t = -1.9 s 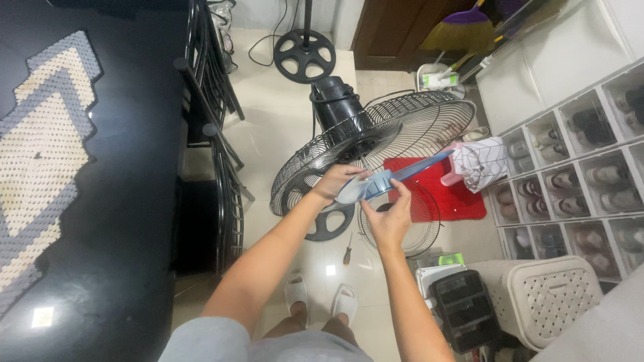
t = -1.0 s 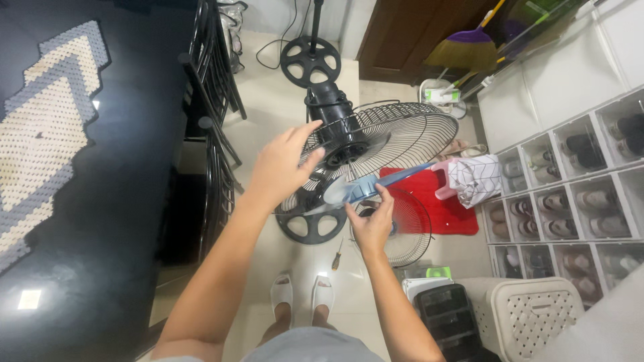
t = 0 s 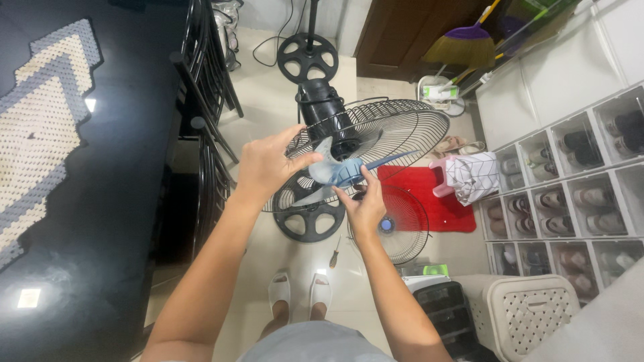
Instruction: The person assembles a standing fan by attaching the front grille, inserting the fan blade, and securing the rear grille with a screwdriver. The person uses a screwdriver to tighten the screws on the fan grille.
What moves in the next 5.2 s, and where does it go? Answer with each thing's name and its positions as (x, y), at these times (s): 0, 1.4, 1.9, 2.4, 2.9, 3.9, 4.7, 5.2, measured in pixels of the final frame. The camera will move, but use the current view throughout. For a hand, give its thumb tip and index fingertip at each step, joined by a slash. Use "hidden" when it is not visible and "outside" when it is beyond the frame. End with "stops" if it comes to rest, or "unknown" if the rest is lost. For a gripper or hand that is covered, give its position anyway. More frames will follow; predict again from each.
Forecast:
black round blade lock cap: hidden (371, 201) (357, 211) (347, 196) (347, 195) (351, 182) stops
left hand: (323, 158)/(302, 126) (327, 198)/(336, 178) (352, 230)/(350, 214) (336, 202)/(339, 197) (335, 200)/(339, 193) (336, 189)/(323, 173) (339, 188)/(334, 180) (338, 187)/(335, 177)
right hand: (334, 189)/(364, 169) (356, 188)/(382, 174) (380, 186)/(367, 185) (362, 199)/(361, 187) (362, 200)/(361, 189) (346, 189)/(360, 183) stops

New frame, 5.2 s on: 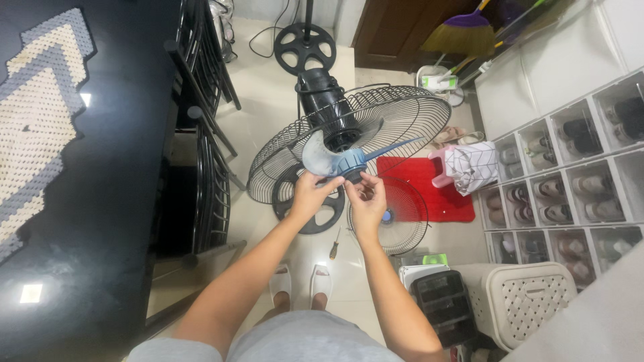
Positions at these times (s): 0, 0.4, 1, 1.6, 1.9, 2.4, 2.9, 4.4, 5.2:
right hand: (347, 184)/(361, 174) (347, 187)/(354, 178) (350, 186)/(362, 178) (360, 180)/(364, 178) (350, 183)/(361, 177) (359, 183)/(366, 178) (349, 189)/(360, 180) (360, 182)/(366, 174) (359, 180)/(351, 181)

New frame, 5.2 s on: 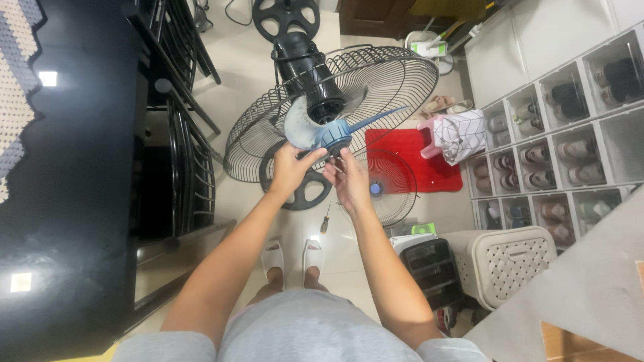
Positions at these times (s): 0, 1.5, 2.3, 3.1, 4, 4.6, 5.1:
right hand: (344, 153)/(336, 155) (336, 156)/(343, 146) (344, 153)/(336, 155) (329, 158)/(340, 149) (336, 155)/(345, 150) (336, 151)/(327, 160) (338, 148)/(329, 161)

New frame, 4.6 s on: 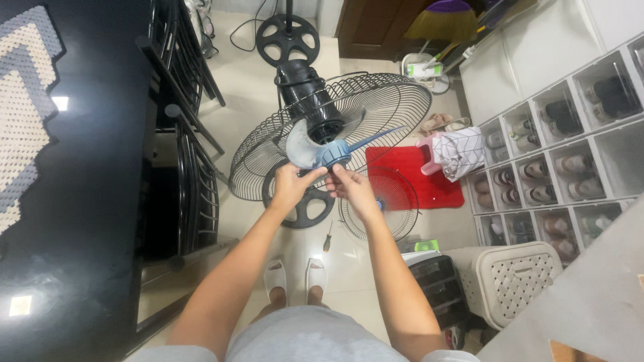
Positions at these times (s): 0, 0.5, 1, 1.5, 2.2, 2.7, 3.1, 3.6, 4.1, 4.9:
left hand: (324, 171)/(317, 164) (323, 171)/(315, 163) (323, 171)/(317, 163) (322, 171)/(317, 163) (321, 168)/(315, 161) (320, 168)/(312, 163) (321, 170)/(315, 170) (324, 192)/(312, 177) (383, 244)/(379, 229) (369, 232)/(367, 228)
right hand: (338, 166)/(329, 175) (339, 164)/(331, 177) (336, 171)/(342, 184) (330, 173)/(345, 180) (334, 170)/(338, 181) (331, 170)/(342, 177) (337, 177)/(344, 176) (352, 212)/(365, 190) (404, 251)/(411, 233) (393, 244)/(396, 249)

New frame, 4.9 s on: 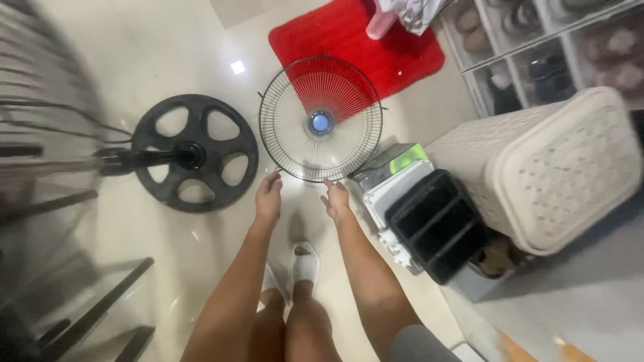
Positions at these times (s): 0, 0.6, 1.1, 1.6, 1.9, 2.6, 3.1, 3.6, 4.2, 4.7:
front wire grille with blue center: (320, 123) (324, 114) (329, 115) (322, 142) (311, 181) (166, 233) (148, 165) (19, 171) outside outside
left hand: (279, 181)/(278, 172) (280, 172)/(278, 168) (283, 179)/(271, 162) (306, 207)/(304, 188) (293, 231)/(283, 220) unknown
right hand: (324, 178)/(333, 179) (321, 160)/(317, 163) (337, 157)/(334, 159) (386, 183)/(386, 191) (415, 162)/(415, 185) (461, 100)/(420, 94) (373, 76)/(313, 82) outside unknown

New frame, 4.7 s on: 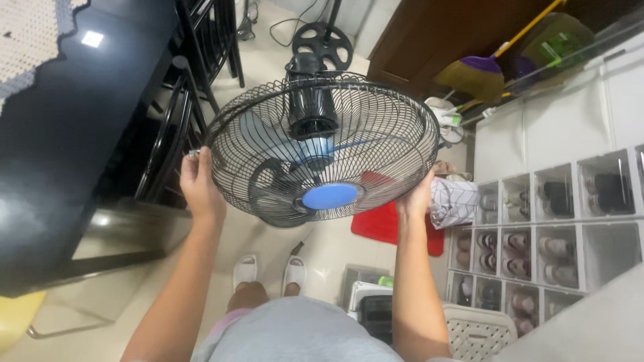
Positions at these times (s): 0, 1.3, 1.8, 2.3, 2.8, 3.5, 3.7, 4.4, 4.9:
front wire grille with blue center: (326, 159) (323, 162) (319, 166) (317, 169) (316, 166) (318, 168) (319, 166) (315, 165) (317, 171)
left hand: (204, 152)/(206, 157) (203, 159)/(204, 165) (203, 163)/(206, 169) (198, 166)/(202, 170) (195, 170)/(201, 169) (191, 167)/(200, 165) (191, 167)/(200, 166) (188, 165)/(196, 162) (183, 171)/(197, 173)
right hand: (430, 166)/(417, 154) (423, 162)/(411, 154) (415, 166)/(407, 162) (427, 160)/(421, 151) (424, 152)/(425, 140) (416, 163)/(435, 143) (418, 161)/(435, 139) (419, 157)/(436, 136) (419, 158)/(428, 138)

